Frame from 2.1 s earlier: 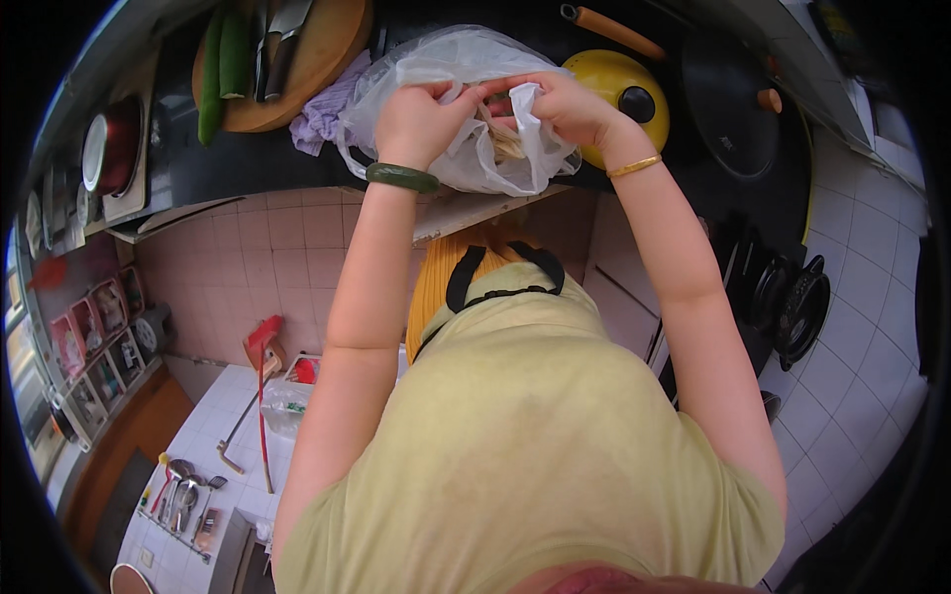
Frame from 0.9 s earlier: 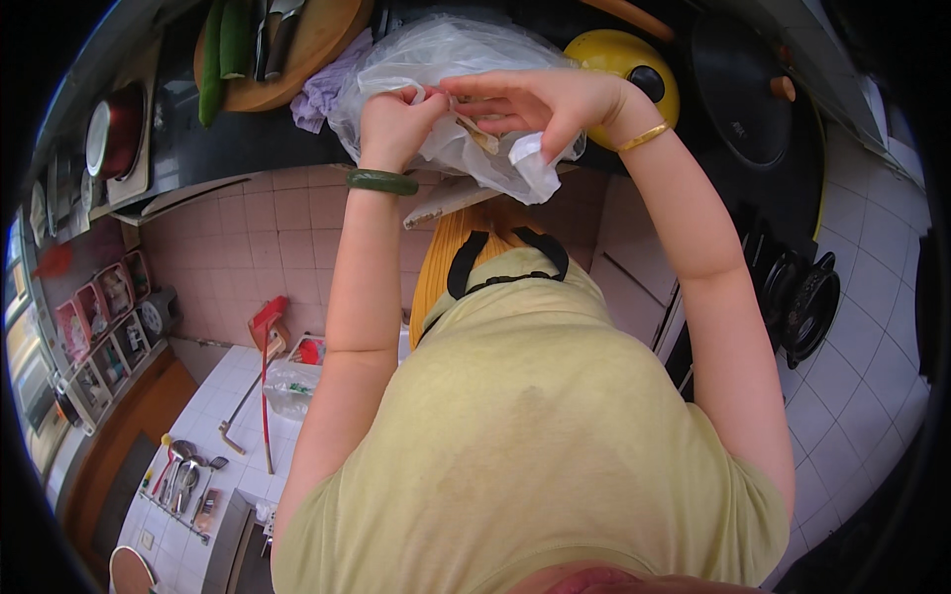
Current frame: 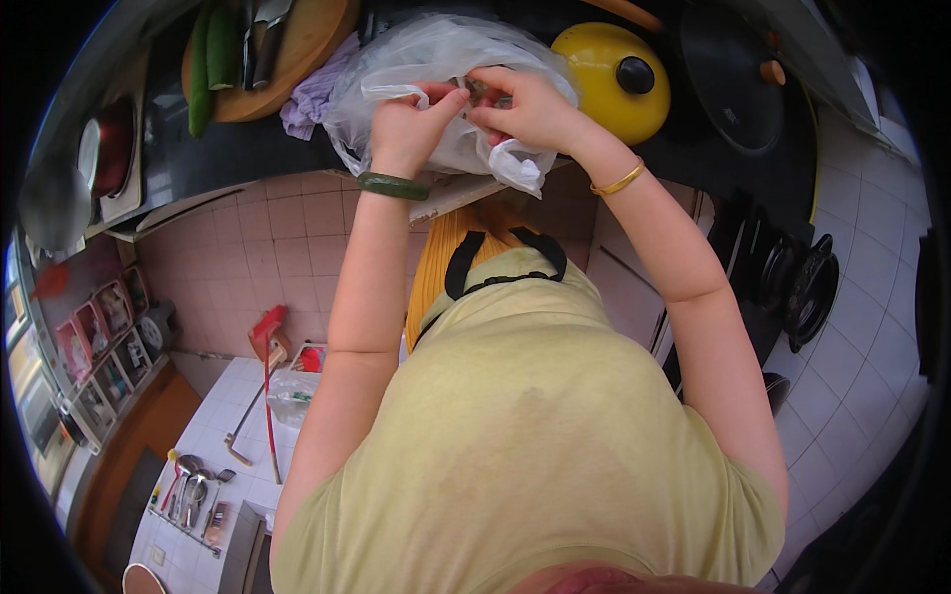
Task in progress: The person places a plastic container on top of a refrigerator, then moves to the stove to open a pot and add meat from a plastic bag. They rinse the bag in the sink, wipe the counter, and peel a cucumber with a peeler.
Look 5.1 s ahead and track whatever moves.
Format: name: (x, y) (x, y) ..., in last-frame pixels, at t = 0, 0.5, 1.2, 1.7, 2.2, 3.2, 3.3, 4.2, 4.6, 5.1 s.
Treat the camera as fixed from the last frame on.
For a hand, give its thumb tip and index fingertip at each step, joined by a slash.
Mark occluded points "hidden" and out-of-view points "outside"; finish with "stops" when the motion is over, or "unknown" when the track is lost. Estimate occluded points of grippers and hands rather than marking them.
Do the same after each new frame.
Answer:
clump of brown meat pieces: hidden hidden hidden hidden hidden hidden hidden (459, 85) (469, 97) (478, 81)
left hand: (458, 95)/(452, 95) (446, 96)/(446, 100) (452, 100)/(450, 100) (469, 95)/(460, 99) (472, 101)/(463, 99) (467, 98)/(445, 104) (468, 98)/(445, 104) (423, 85)/(404, 84) (422, 92)/(403, 90) (427, 134)/(421, 82)
right hand: (471, 117)/(461, 87) (462, 121)/(455, 94) (460, 101)/(458, 98) (479, 90)/(485, 94) (482, 96)/(496, 95) (468, 110)/(474, 91) (467, 109)/(473, 92) (493, 73)/(498, 68) (503, 117)/(499, 70) (453, 105)/(513, 60)

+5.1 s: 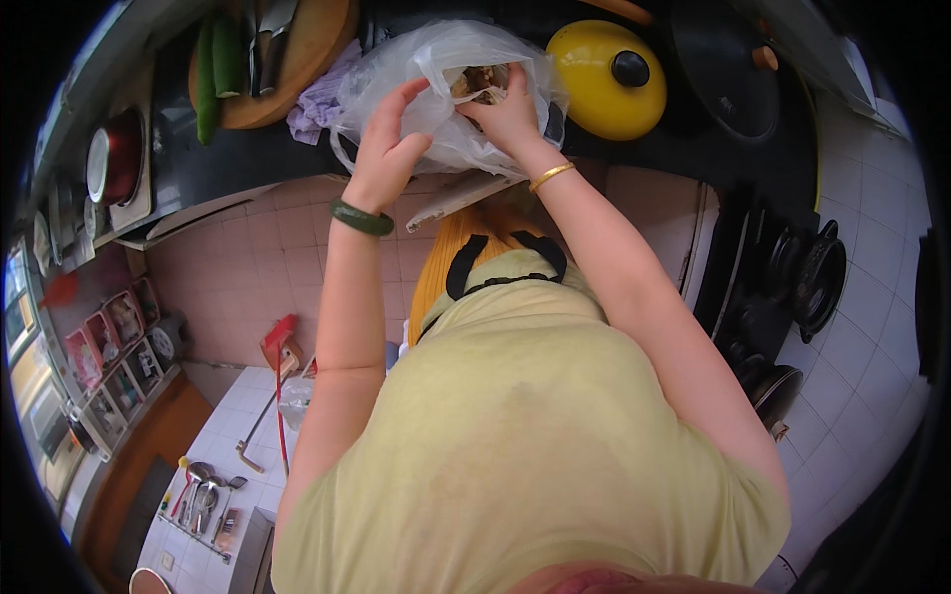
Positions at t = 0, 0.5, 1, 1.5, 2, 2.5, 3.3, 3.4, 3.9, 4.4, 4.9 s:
white plastic shopping bag: (446, 101) (444, 84) (325, 65) stops
clear zip bag for meat: (478, 86) (476, 93) (630, 31) (756, 68) (814, 213) (805, 218) (800, 235) (808, 236) (805, 229) (817, 231) (813, 233)
clump of brown meat pieces: (478, 82) (478, 92) (611, 40) (743, 68) (822, 217) (812, 217) (812, 243) (821, 244) (813, 237) (825, 238) (813, 235)
left hand: (430, 132)/(422, 83) (397, 36)/(417, 14) (297, 107)/(287, 90) (742, 44)/(748, 43) (828, 213)/(825, 188) (823, 218)/(820, 191) (823, 209)/(821, 193) (825, 213)/(839, 220) (831, 225)/(830, 218) (841, 217)/(840, 206) (839, 242)/(832, 240)
right hand: (455, 106)/(511, 61) (495, 125)/(509, 62) (655, 65)/(686, 36) (766, 90)/(790, 102) (821, 222)/(818, 208) (813, 222)/(807, 202) (830, 257)/(826, 253) (835, 253)/(830, 246) (831, 236)/(826, 232) (842, 265)/(837, 258) (816, 221)/(815, 224)

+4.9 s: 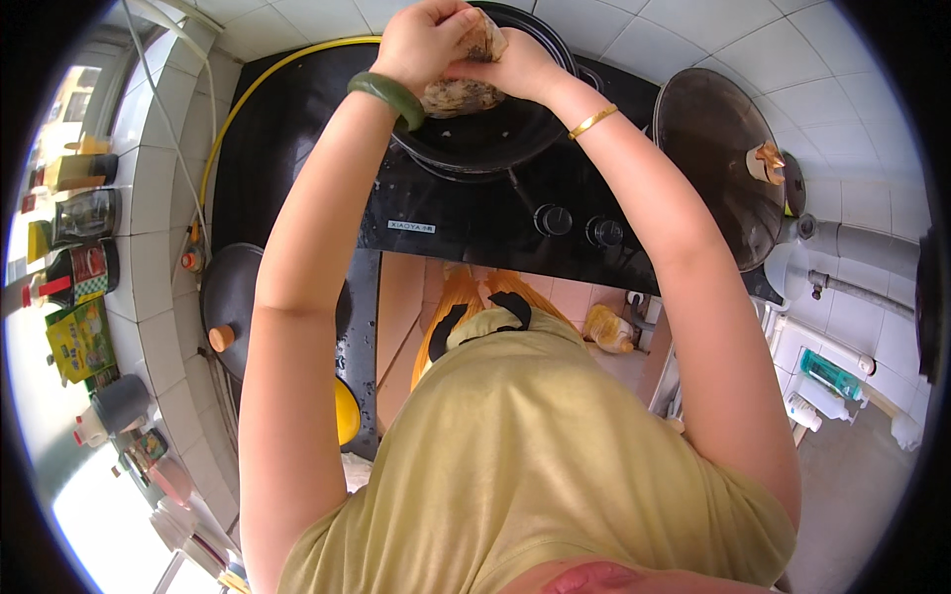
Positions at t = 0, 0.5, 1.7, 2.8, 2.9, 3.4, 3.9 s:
clear zip bag for meat: (467, 67) (486, 70) (478, 87) (479, 12) (468, 11) (478, 35) (475, 32)
clump of brown meat pieces: (464, 89) (487, 88) (478, 107) (460, 100) stops
left hand: (466, 12)/(470, 22) (473, 114)/(452, 58) (466, 104)/(461, 59) outside outside outside outside
right hand: (444, 71)/(455, 51) (476, 11)/(488, 22) (493, 60)/(498, 45) outside outside outside (532, 1)/outside

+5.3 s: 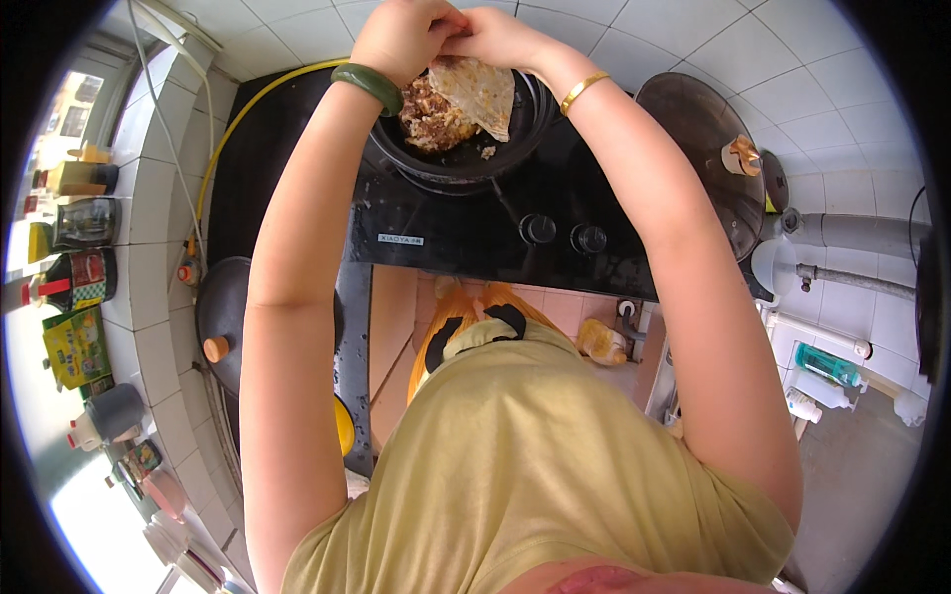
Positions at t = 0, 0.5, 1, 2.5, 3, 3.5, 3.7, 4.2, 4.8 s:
clear zip bag for meat: (475, 92) (452, 55) (468, 41) (505, 52) (514, 46) (528, 51) (534, 57) (543, 67) (544, 69)
clump of brown meat pieces: (438, 114) (438, 114) (438, 114) (457, 106) (460, 106) (464, 104) (465, 103) (463, 115) (451, 107)
left hand: (448, 24)/(457, 18) outside outside (428, 119)/(422, 84) (444, 117)/(421, 97) (456, 110)/(419, 96) (451, 105)/(427, 65) (442, 108)/(475, 62) (441, 79)/(441, 46)
right hand: (432, 48)/(429, 50) (450, 68)/(455, 58) (458, 24)/(453, 17) (523, 5)/(516, 12) (536, 14)/(518, 18) (551, 24)/(519, 26) (558, 25)/(524, 29) (573, 30)/(550, 31) (577, 26)/(554, 27)

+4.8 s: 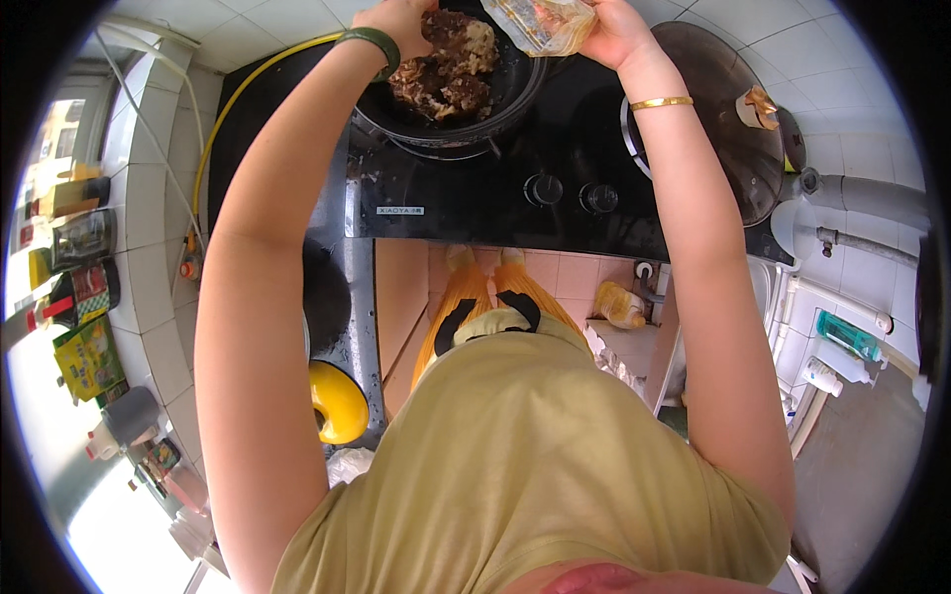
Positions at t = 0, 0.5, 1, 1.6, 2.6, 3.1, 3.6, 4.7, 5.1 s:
clear zip bag for meat: (541, 22) (554, 18) (568, 19) (561, 20) (560, 26) (498, 47) (507, 13) (766, 429) (765, 436)
clump of brown meat pieces: (444, 68) (450, 76) (454, 80) (445, 74) (441, 75) (448, 88) stops
left hand: (433, 42)/(430, 8) (439, 56)/(478, 19) (456, 64)/(470, 26) (408, 45)/(435, 15) (428, 3)/outside (442, 67)/(451, 48) (444, 17)/(456, 4) (748, 373)/(744, 383) (739, 386)/(738, 390)
right hand: outside outside outside outside outside (498, 3)/(504, 15) outside (787, 422)/(780, 420) (777, 428)/(776, 420)

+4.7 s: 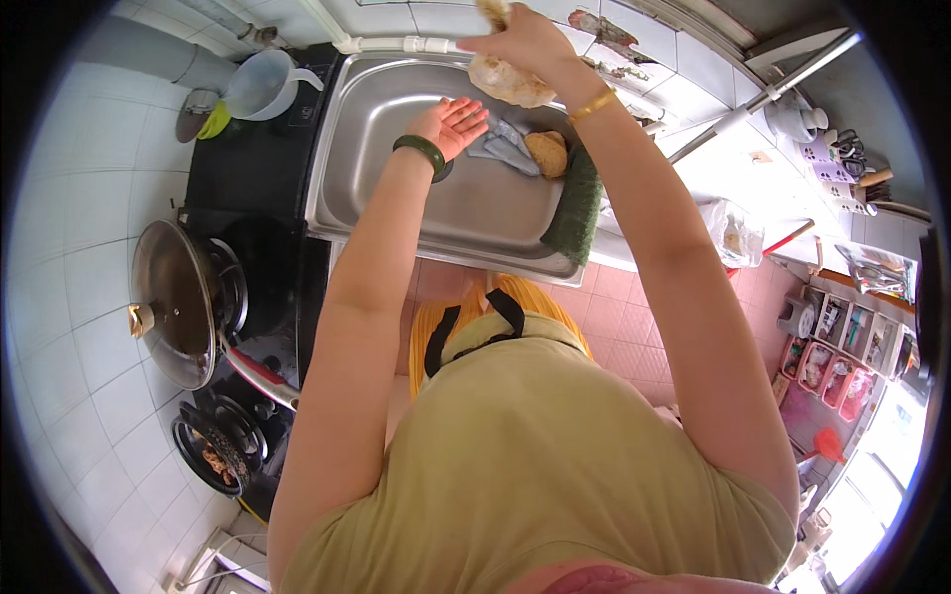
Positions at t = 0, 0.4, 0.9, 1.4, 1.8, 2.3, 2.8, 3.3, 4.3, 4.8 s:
clear zip bag for meat: (510, 70) (525, 67) (569, 135) (496, 136) (516, 137) (486, 126) (466, 158) (448, 149) (105, 288) (179, 474)
white and blue faucet lever: hidden hidden (509, 61) (509, 61) (505, 34) (497, 49) (497, 49) (497, 49) hidden hidden
left hand: (445, 101)/(465, 101) (482, 101)/(492, 98) (481, 136)/(474, 132) (476, 108)/(475, 108) (489, 106)/(487, 103) (456, 102)/(455, 102) (427, 148)/(426, 148) (410, 147)/(409, 147) (144, 327)/(146, 288) (206, 487)/(191, 485)
right hand: (481, 32)/(498, 35) (498, 51)/(499, 45) (584, 102)/(561, 102) (503, 116)/(487, 113) (529, 76)/(498, 51) (521, 89)/(522, 45) (493, 153)/(494, 151) (482, 120)/(481, 116) unknown

